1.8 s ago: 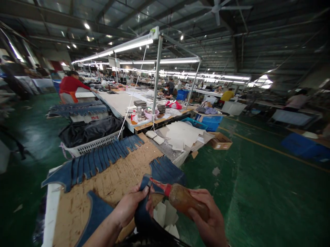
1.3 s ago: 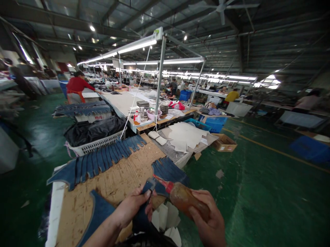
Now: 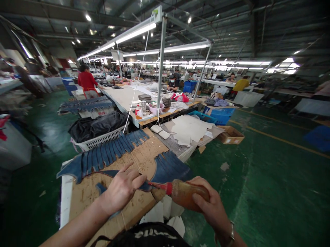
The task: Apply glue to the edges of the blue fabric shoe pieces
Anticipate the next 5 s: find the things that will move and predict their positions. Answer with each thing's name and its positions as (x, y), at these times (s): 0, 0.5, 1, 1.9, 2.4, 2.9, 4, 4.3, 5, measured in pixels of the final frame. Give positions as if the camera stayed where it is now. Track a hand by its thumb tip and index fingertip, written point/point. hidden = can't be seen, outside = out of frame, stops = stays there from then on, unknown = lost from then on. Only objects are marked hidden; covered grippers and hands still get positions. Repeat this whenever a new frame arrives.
glue squeeze bottle with red nozzle: (186, 193) (184, 191) (179, 201) (173, 193) (177, 185) (159, 184) (160, 181) (162, 182) (171, 186)
blue fabric shoe piece: (129, 178) (130, 187) (130, 187) (126, 214) (128, 208) (137, 165) (156, 172) stops
blue fabric shoe piece: (102, 190) (102, 190) (102, 190) (102, 190) (102, 190) (102, 190) (102, 190) (102, 190) (118, 175)
left hand: (139, 181)/(148, 182) (136, 177)/(145, 177) (136, 178)/(145, 176) (146, 182)/(146, 191) (146, 179)/(146, 188) (152, 156)/(154, 161) (138, 185)/(146, 188) (135, 168)/(144, 167) (128, 166)/(133, 168)
right hand: (193, 194)/(189, 187) (191, 192)/(188, 185) (188, 199)/(182, 193) (180, 195)/(179, 188) (182, 187)/(182, 180) (162, 184)/(160, 169) (168, 173)/(161, 168) unknown

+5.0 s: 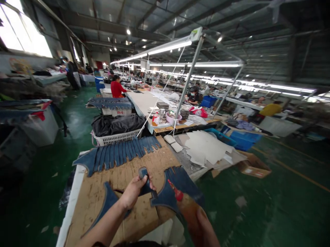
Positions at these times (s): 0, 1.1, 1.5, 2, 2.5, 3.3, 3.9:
glue squeeze bottle with red nozzle: (190, 211) (183, 203) (182, 198) (194, 202) (189, 214) (187, 207) (188, 211)
blue fabric shoe piece: (140, 184) (143, 211) (143, 210) (130, 189) (119, 194) stops
left hand: (149, 176)/(151, 178) (159, 190)/(158, 198) (162, 191)/(160, 199) (150, 188)/(160, 183) (147, 187)/(158, 181) stops
right hand: (196, 206)/(188, 202) (187, 210)/(188, 202) (186, 206)/(187, 198) (200, 204)/(199, 198) (196, 214)/(193, 208) (193, 208)/(192, 203) (195, 213)/(192, 207)

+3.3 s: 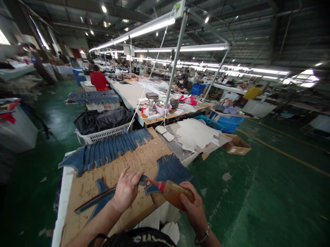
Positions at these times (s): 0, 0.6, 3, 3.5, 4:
glue squeeze bottle with red nozzle: (175, 194) (176, 198) hidden hidden (173, 201)
blue fabric shoe piece: (108, 195) (110, 194) (156, 177) stops
blue fabric shoe piece: (103, 204) (103, 204) (103, 204) (113, 201) (116, 182)
left hand: (132, 182)/(145, 173) (134, 180)/(144, 173) (139, 171)/(136, 169) (106, 181)/(103, 184) (124, 179)/(127, 184)

